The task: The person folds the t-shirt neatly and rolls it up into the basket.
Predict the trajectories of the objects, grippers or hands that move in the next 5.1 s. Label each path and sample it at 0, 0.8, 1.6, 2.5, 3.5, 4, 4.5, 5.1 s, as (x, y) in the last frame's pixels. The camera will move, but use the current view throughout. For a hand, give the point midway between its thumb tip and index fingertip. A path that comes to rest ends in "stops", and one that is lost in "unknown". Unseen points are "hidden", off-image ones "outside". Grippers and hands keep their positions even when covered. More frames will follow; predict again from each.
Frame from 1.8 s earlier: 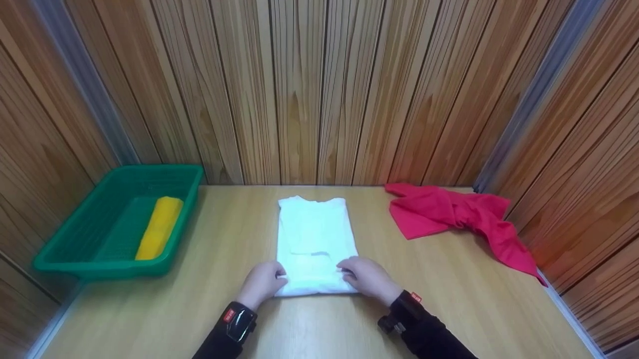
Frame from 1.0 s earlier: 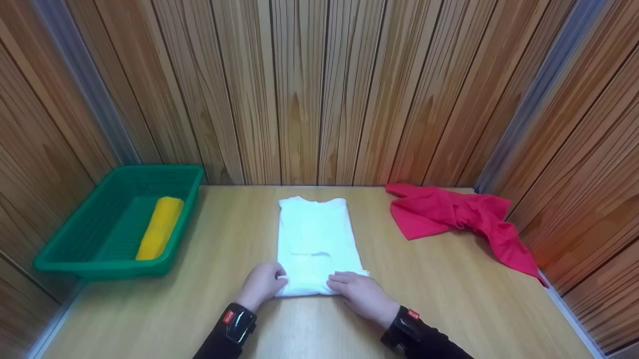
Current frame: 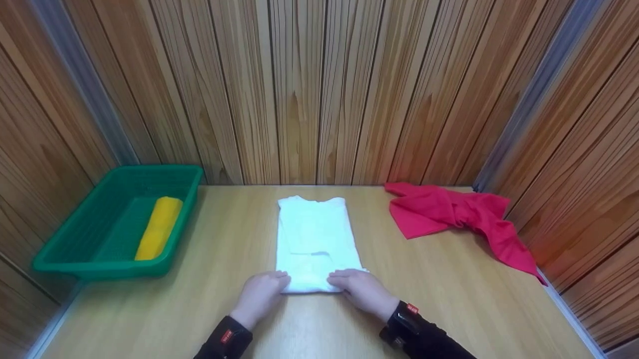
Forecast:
white t-shirt: (316, 247) (321, 251) (323, 253) (325, 253) (324, 253) (325, 252) (324, 252) (326, 263)
left hand: (286, 286) (289, 292) (295, 283) (293, 282) (296, 275) (297, 283) (297, 283) (298, 297)
right hand: (338, 283) (345, 289) (348, 282) (344, 282) (347, 288) (347, 286) (347, 282) (356, 292)

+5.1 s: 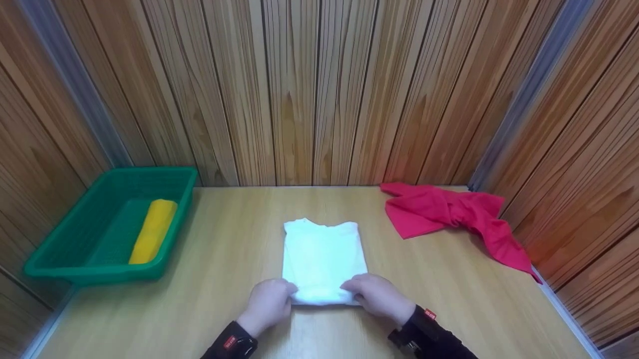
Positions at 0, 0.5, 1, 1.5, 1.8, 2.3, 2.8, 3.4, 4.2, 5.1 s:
left hand: (294, 299) (297, 286) (298, 284) (298, 284) (296, 286) (295, 288) (296, 286) (295, 287) (293, 299) (299, 278)
right hand: (352, 293) (351, 283) (353, 280) (345, 282) (347, 288) (345, 289) (347, 288) (344, 283) (352, 291) (350, 276)

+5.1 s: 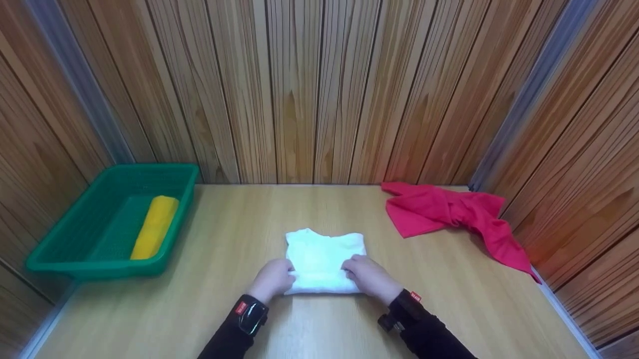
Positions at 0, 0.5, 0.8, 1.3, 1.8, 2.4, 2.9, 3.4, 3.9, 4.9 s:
left hand: (299, 275) (299, 275) (299, 275) (299, 279) (300, 280) (301, 285) (299, 285) (296, 301) (300, 287) (301, 277)
right hand: (350, 274) (344, 279) (347, 286) (347, 284) (348, 285) (348, 282) (349, 282) (353, 296) (352, 282) (346, 267)

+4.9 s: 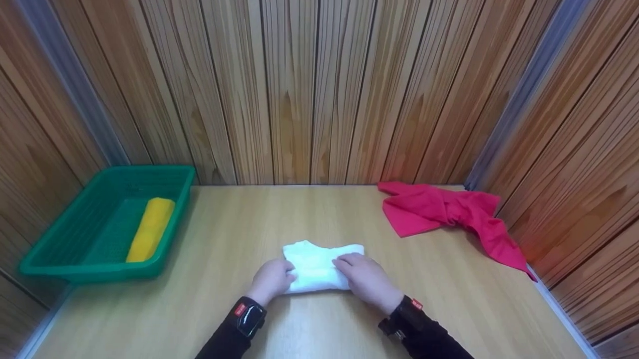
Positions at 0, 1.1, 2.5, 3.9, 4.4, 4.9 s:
right hand: (344, 268) (344, 279) (347, 280) (344, 267) (347, 276) (347, 281)

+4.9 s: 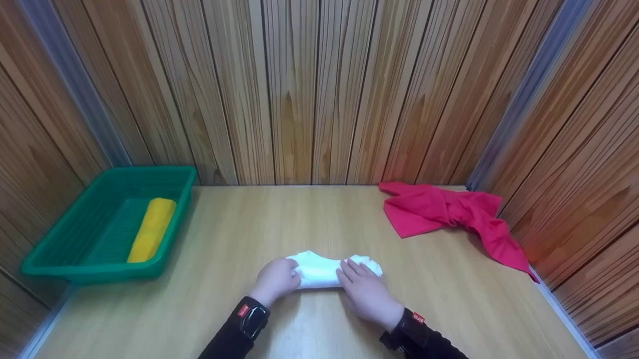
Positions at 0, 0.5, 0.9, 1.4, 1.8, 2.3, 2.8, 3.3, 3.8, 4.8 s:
white t-shirt: (323, 273) (324, 273) (324, 273) (326, 273) (325, 278) (322, 290) (320, 284) (320, 282) (325, 282) (327, 282)
left hand: (302, 276) (307, 273) (304, 278) (307, 276) (305, 283) (299, 297) (296, 284) (299, 280) (316, 283) (320, 289)

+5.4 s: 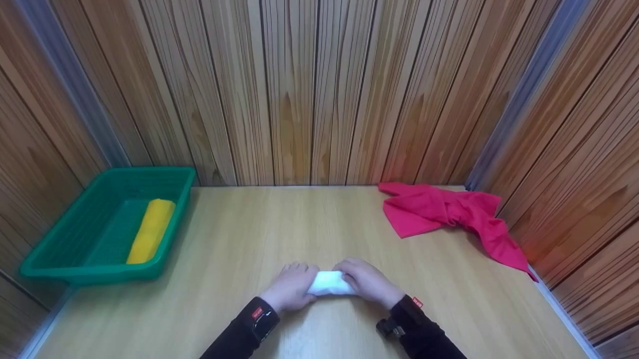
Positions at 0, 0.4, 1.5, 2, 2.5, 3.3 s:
white t-shirt: (326, 283) (325, 283) (231, 228) (143, 195) (131, 204) (110, 221)
left hand: (321, 287) (319, 286) (221, 248) (140, 217) (128, 223) (131, 239)
right hand: (343, 276) (343, 275) (385, 260) (391, 261) (390, 263) (388, 265)

